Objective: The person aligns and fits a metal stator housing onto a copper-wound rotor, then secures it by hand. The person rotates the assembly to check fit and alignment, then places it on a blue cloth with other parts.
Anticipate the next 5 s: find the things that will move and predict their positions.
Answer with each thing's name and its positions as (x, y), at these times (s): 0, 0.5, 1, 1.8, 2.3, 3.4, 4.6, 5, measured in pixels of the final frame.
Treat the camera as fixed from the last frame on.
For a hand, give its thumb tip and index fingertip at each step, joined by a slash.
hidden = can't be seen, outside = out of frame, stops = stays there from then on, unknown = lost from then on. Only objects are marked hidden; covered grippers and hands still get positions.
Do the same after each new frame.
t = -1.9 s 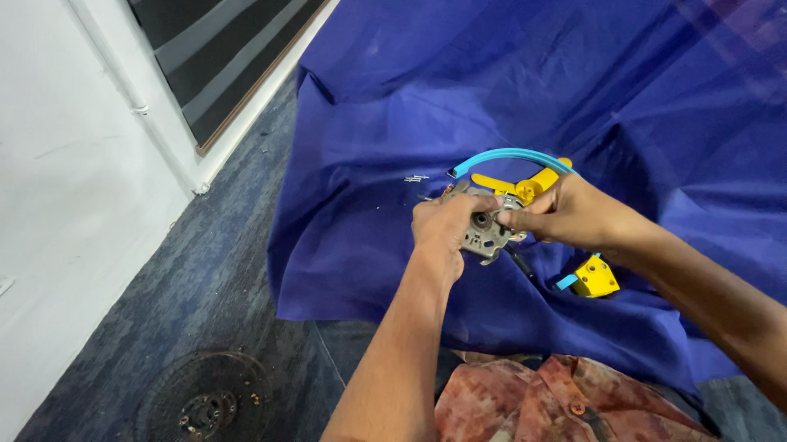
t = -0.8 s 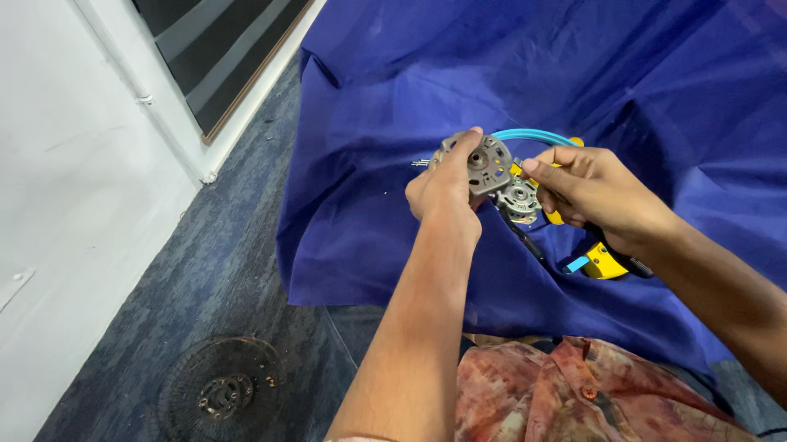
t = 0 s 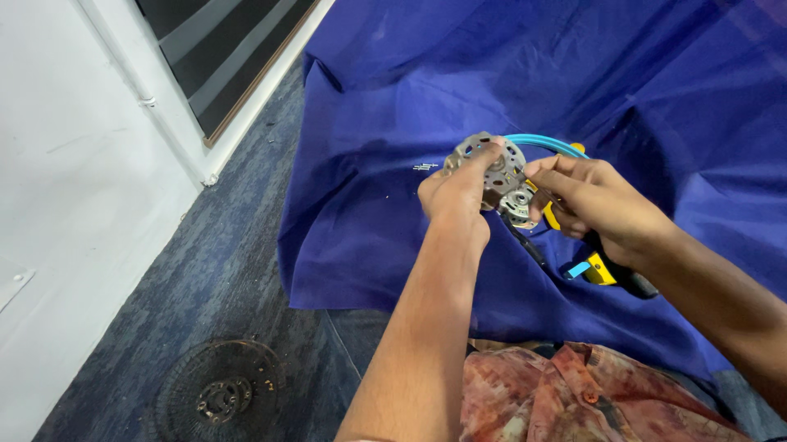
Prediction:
perforated metal motor housing: (489, 168) (508, 177) (517, 184) (511, 173) (516, 190) (497, 198) stops
black-handled screwdriver: (605, 252) (593, 235) (593, 230) (590, 216) (598, 218) (549, 225) (548, 232) (549, 232)
left hand: (499, 143)/(483, 151) (506, 153)/(504, 155) (521, 150)/(528, 154) (515, 145)/(519, 150) (520, 168)/(522, 168) (498, 179)/(495, 177) (499, 192)/(494, 178) (499, 191)/(490, 182)
right hand: (537, 176)/(528, 182) (548, 147)/(533, 164) (555, 144)/(537, 156) (544, 167)/(528, 143) (548, 171)/(527, 155) (525, 184)/(510, 168) (524, 188)/(510, 172) (520, 192)/(508, 175)

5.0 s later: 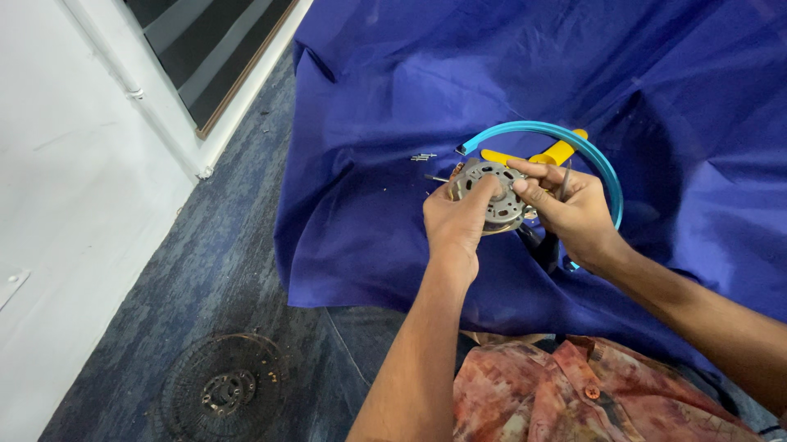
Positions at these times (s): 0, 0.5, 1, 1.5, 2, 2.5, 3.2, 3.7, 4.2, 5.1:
perforated metal motor housing: (492, 196) (498, 190) (495, 190) (493, 195) (477, 192) (481, 190) (490, 191) (489, 194) stops
black-handled screwdriver: (552, 228) (557, 227) (557, 226) (558, 229) (549, 240) (559, 230) (519, 183) (522, 187) (518, 189) hidden
left hand: (499, 187)/(491, 176) (484, 168)/(488, 171) (500, 179)/(495, 170) (498, 177)/(495, 173) (485, 174)/(478, 166) (483, 160)/(481, 161) (502, 162)/(494, 163) (494, 167)/(491, 168) stops
right hand: (521, 186)/(509, 168) (525, 183)/(516, 161) (523, 184)/(516, 160) (521, 189)/(516, 164) (564, 176)/(529, 199) (545, 169)/(524, 182) (538, 189)/(520, 177) (536, 189)/(518, 181) (535, 193)/(518, 186) (526, 195)/(513, 189)

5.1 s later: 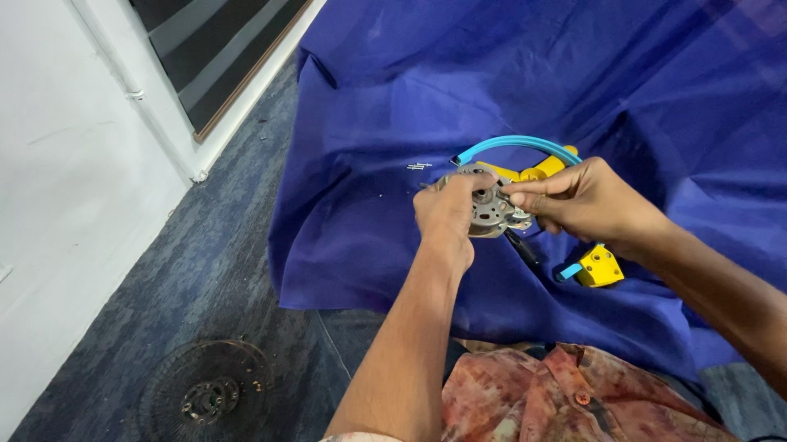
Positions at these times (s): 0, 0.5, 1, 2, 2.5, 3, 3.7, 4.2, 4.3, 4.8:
left hand: (489, 177)/(481, 175) (486, 179)/(481, 180) (481, 190)/(476, 190) (486, 177)/(474, 175) (492, 179)/(471, 176) (491, 182)/(481, 186) (486, 170)/(479, 172) (497, 173)/(493, 177) stops
right hand: (520, 202)/(507, 196) (519, 207)/(506, 198) (510, 216)/(496, 208) (524, 207)/(514, 201) (516, 201)/(510, 192) (506, 199)/(498, 188) (528, 190)/(520, 183) (533, 192)/(522, 186) (535, 196)/(523, 189) (531, 197)/(520, 194)

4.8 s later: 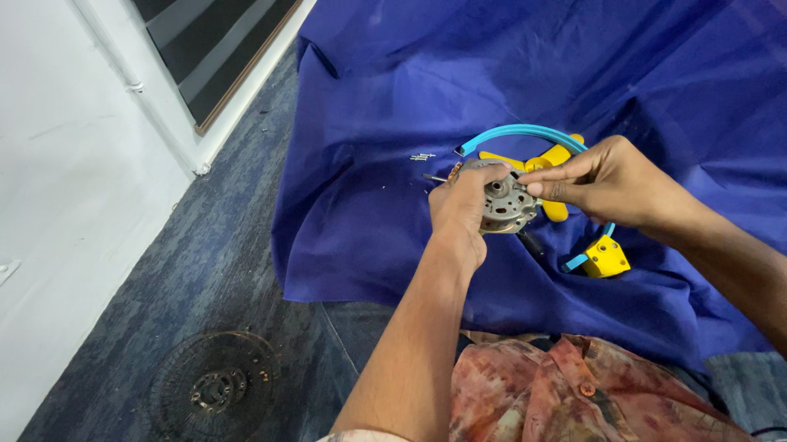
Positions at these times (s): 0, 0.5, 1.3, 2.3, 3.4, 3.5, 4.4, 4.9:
left hand: (502, 168)/(497, 169) (500, 170)/(494, 171) (499, 182)/(496, 180) (503, 166)/(498, 167) (506, 158)/(507, 156) (506, 157)/(506, 156) (505, 156)/(502, 156) (499, 164)/(498, 163)
right hand: (536, 187)/(525, 184) (532, 192)/(522, 185) (528, 201)/(518, 194) (537, 188)/(525, 183) (544, 182)/(531, 179) (543, 182)/(531, 178) (542, 181)/(531, 176) (532, 187)/(523, 178)

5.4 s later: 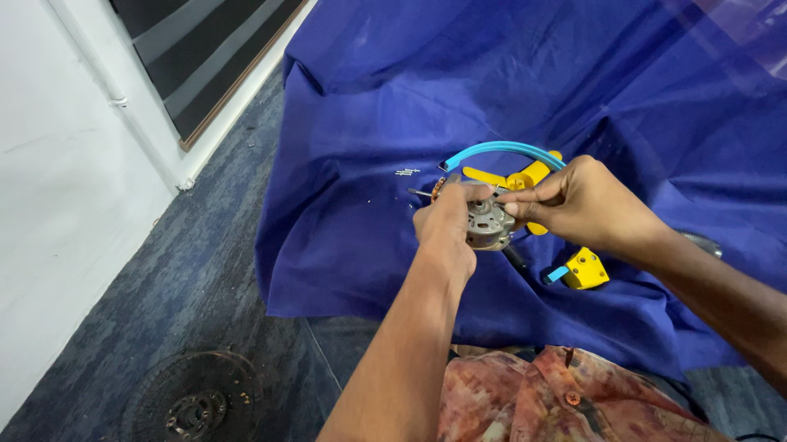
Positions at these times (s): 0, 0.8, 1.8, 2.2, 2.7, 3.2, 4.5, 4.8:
perforated metal motor housing: (484, 217) (443, 209) (427, 229) (427, 229) (430, 235) (435, 233) stops
copper-wound motor core with shaft: (445, 189) (445, 189) (434, 208) (428, 207) (439, 206) (409, 222) (415, 237) (420, 240)
black-handled screwdriver: (695, 243) (578, 231) (504, 239) stops
left hand: (483, 189)/(477, 190) (435, 213)/(432, 198) (407, 223)/(390, 210) (415, 229)/(396, 217) (411, 231)/(401, 217) (424, 226)/(407, 220) (402, 226)/(402, 223) (402, 228)/(402, 224)
right hand: (512, 210)/(505, 199) (553, 172)/(540, 177) (464, 190)/(466, 163) (449, 209)/(448, 182) (487, 169)/(467, 170) (457, 197)/(455, 187) (445, 252)/(441, 198) (451, 258)/(432, 204)

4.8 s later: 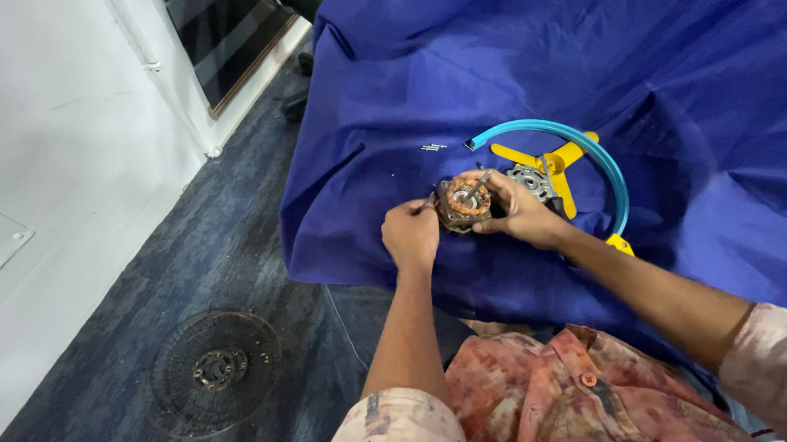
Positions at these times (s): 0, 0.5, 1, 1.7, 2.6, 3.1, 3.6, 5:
perforated metal motor housing: (462, 214) (461, 213) (464, 215) (471, 209) (542, 152) (563, 135) (553, 152) (490, 232)
copper-wound motor core with shaft: (465, 199) (462, 197) (466, 203) (473, 197) (551, 146) (573, 129) (560, 139) (491, 216)
left hand: (426, 203)/(425, 199) (427, 200)/(427, 200) (448, 192)/(433, 201) (457, 181)/(450, 198) (534, 136)/(505, 134) (552, 117)/(528, 104) (532, 123)/(512, 130) (465, 201)/(458, 219)
right hand: (475, 235)/(458, 180) (473, 229)/(453, 179) (477, 234)/(456, 186) (493, 182)/(481, 197) (586, 140)/(562, 124) (615, 116)/(595, 101) (600, 121)/(578, 130) (513, 198)/(505, 211)

